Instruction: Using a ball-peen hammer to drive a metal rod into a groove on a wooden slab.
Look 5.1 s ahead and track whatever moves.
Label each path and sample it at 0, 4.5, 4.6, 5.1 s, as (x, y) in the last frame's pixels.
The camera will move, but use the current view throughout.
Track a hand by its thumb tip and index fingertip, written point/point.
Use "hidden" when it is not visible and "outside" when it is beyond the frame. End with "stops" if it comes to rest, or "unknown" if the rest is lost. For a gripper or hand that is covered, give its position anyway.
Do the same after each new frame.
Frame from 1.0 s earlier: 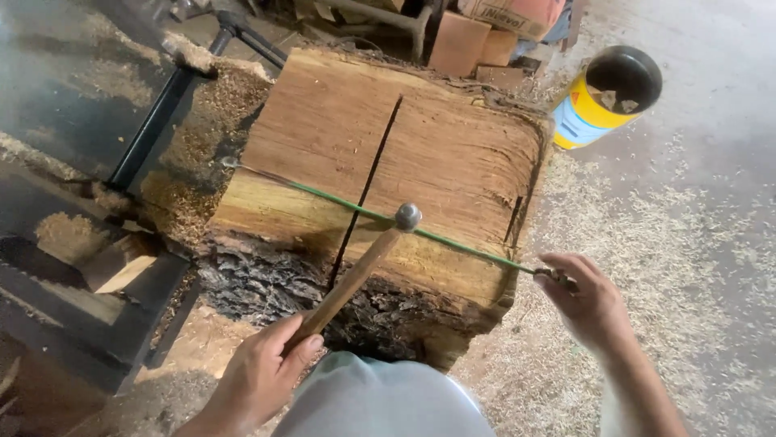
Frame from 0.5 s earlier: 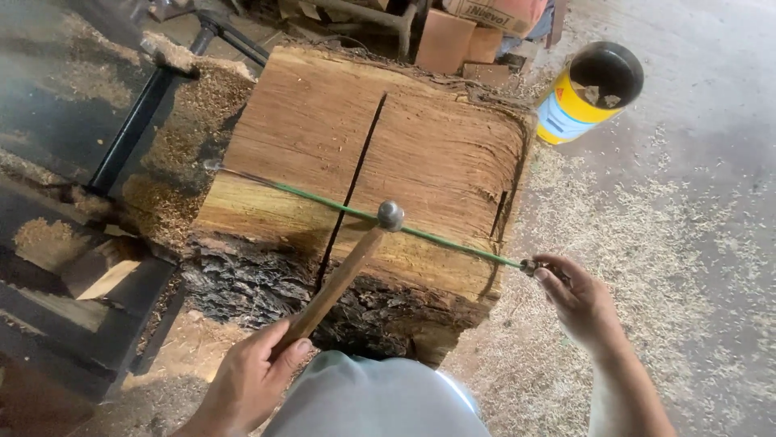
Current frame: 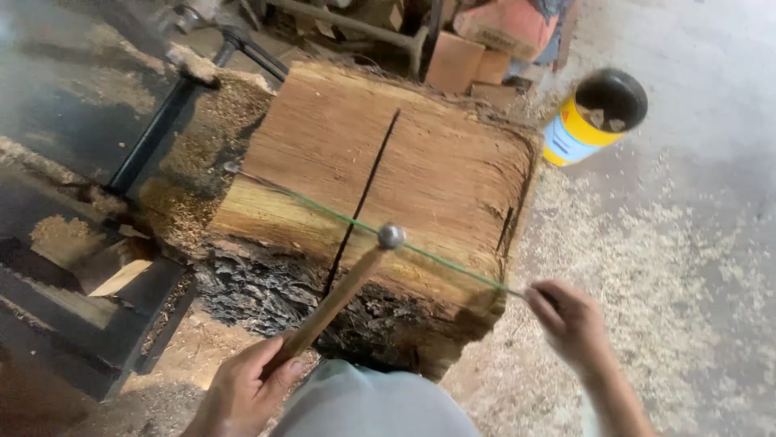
ball-peen hammer with wooden handle: (338, 296) hidden (343, 253) (343, 253)
long thin green metal rod: (376, 233) hidden outside outside

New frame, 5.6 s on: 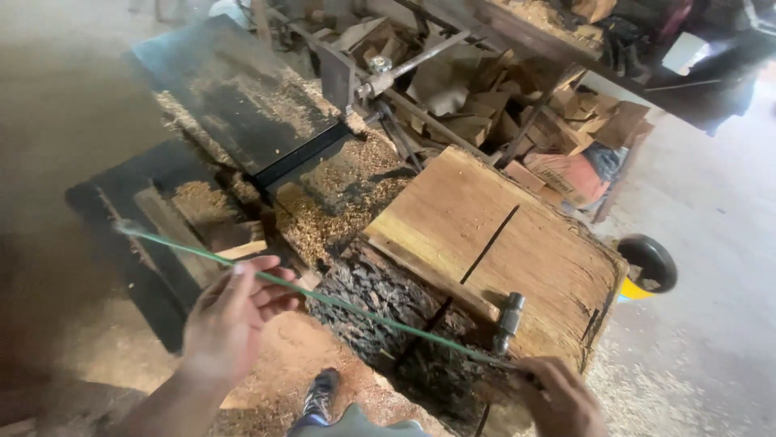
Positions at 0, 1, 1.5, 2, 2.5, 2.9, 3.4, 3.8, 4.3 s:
ball-peen hammer with wooden handle: (451, 289) (451, 289) (451, 289) (448, 295) (376, 288) (299, 251) (314, 247) (330, 242) (333, 234)
long thin green metal rod: (325, 300) (486, 258) (491, 259) (495, 267) (483, 253) (472, 247) (480, 253) (480, 256) (475, 247)
left hand: (242, 268)/(276, 270) (365, 169)/(368, 180) (400, 194)/(404, 184) (403, 240)/(418, 238) (328, 262)/(334, 260) (269, 264)/(275, 263) (279, 256)/(282, 254) (293, 248)/(298, 239) (303, 241)/(305, 233)
right hand: (515, 384)/(513, 366) (618, 356)/(614, 350) (591, 346)/(586, 337) (520, 275)/(519, 268) (460, 246)/(463, 233) (447, 233)/(445, 224) (453, 238)/(450, 229) (452, 239)/(448, 227) (447, 230)/(444, 225)

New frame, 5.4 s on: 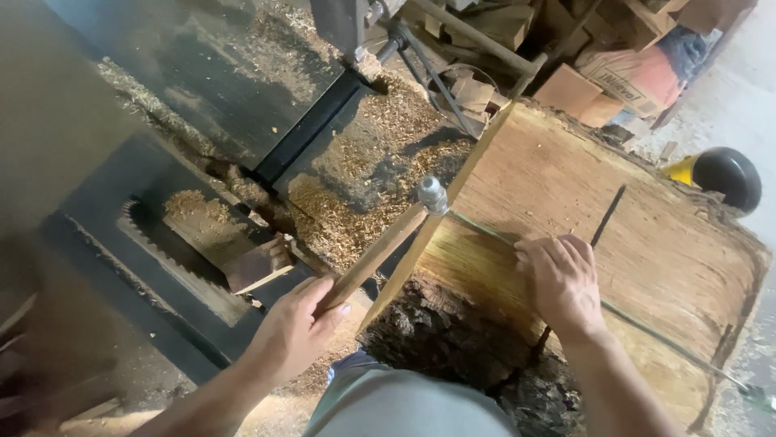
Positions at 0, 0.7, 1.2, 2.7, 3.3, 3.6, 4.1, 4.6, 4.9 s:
ball-peen hammer with wooden handle: (372, 259) (371, 258) (373, 255) (406, 261) (410, 254) (405, 256) (397, 256) (406, 257) (407, 258)
long thin green metal rod: (584, 291) (579, 290) (587, 296) (611, 308) (613, 310) stops
left hand: (341, 316)/(341, 289) (341, 310)/(339, 289) (340, 308)/(332, 269) (368, 315)/(368, 292) (379, 315)/(374, 310) (378, 310)/(372, 307) (368, 310)/(365, 294) (377, 310)/(374, 299) (373, 308)/(372, 281)
right hand: (518, 258)/(520, 243) (522, 257)/(516, 240) (503, 256)/(486, 227) (492, 256)/(486, 230) (491, 256)/(489, 229) (493, 255)/(487, 231) (492, 258)/(495, 233) (494, 257)/(493, 234) (499, 258)/(495, 235)

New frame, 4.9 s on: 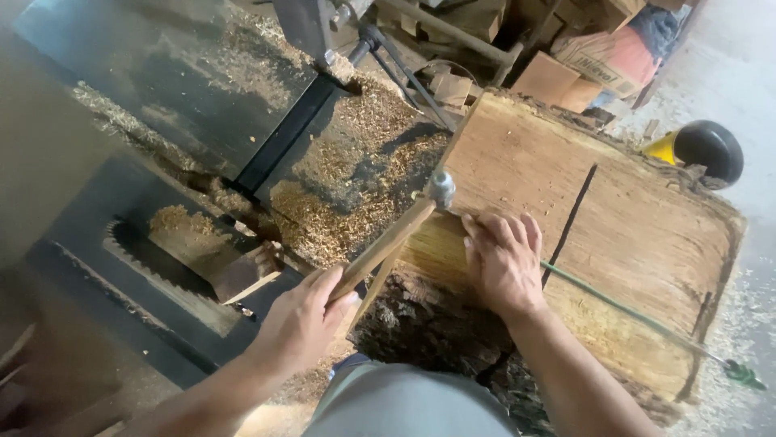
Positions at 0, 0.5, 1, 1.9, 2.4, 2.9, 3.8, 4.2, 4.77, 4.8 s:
left hand: (351, 302)/(349, 276) (346, 303)/(342, 271) (349, 303)/(341, 270) (346, 299)/(340, 262) (349, 306)/(344, 269) (346, 305)/(339, 264) (350, 300)/(348, 287) (354, 303)/(342, 263) stops
right hand: (471, 243)/(466, 220) (474, 245)/(468, 220) (511, 253)/(516, 230) (595, 303)/(587, 294) (591, 309)/(585, 300) (597, 311)/(587, 298) (590, 308)/(589, 299) (595, 315)/(596, 303) (601, 328)/(593, 300) (599, 332)/(593, 299)

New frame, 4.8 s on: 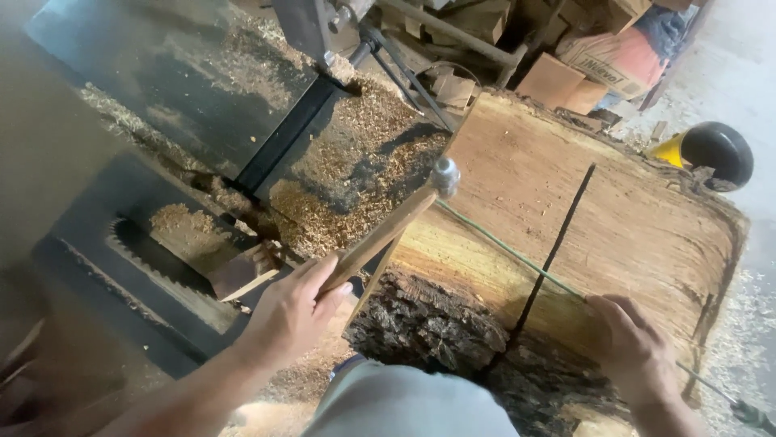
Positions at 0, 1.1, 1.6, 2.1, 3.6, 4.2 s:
ball-peen hammer with wooden handle: (378, 239) (387, 246) (347, 256) (378, 245) stops
left hand: (342, 294)/(337, 258) (353, 303)/(352, 270) (323, 324)/(327, 299) (346, 298)/(345, 284) (350, 300)/(354, 259) (341, 302)/(348, 262)
right hand: (597, 333)/(590, 299) (598, 309)/(589, 298) (582, 309)/(581, 299) (591, 316)/(581, 299) (587, 311)/(582, 300) (591, 319)/(587, 308)

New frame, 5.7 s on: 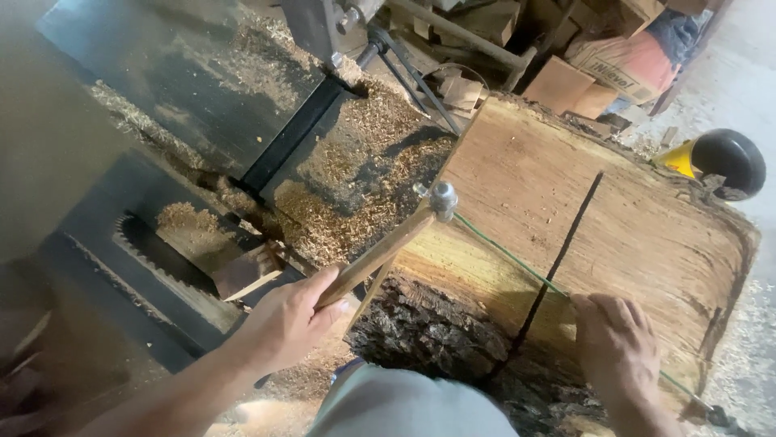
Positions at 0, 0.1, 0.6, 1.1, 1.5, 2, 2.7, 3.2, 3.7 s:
ball-peen hammer with wooden handle: (377, 256) (377, 256) (376, 250) (374, 257) (375, 259) (398, 265) (398, 264) (381, 251) (407, 272)
left hand: (340, 310)/(342, 277) (338, 310)/(339, 266) (342, 305)/(338, 262) (340, 312)/(340, 268) (336, 318)/(344, 282) (359, 314)/(365, 276) (360, 312)/(367, 279) (346, 311)/(346, 271) (367, 324)/(373, 279)
right hand: (576, 317)/(575, 296) (584, 319)/(574, 297) (557, 301)/(559, 288) (552, 304)/(557, 293) (562, 305)/(563, 295) (563, 304)/(561, 297) (565, 306)/(560, 298) (564, 306)/(566, 293) (563, 303)/(561, 286)

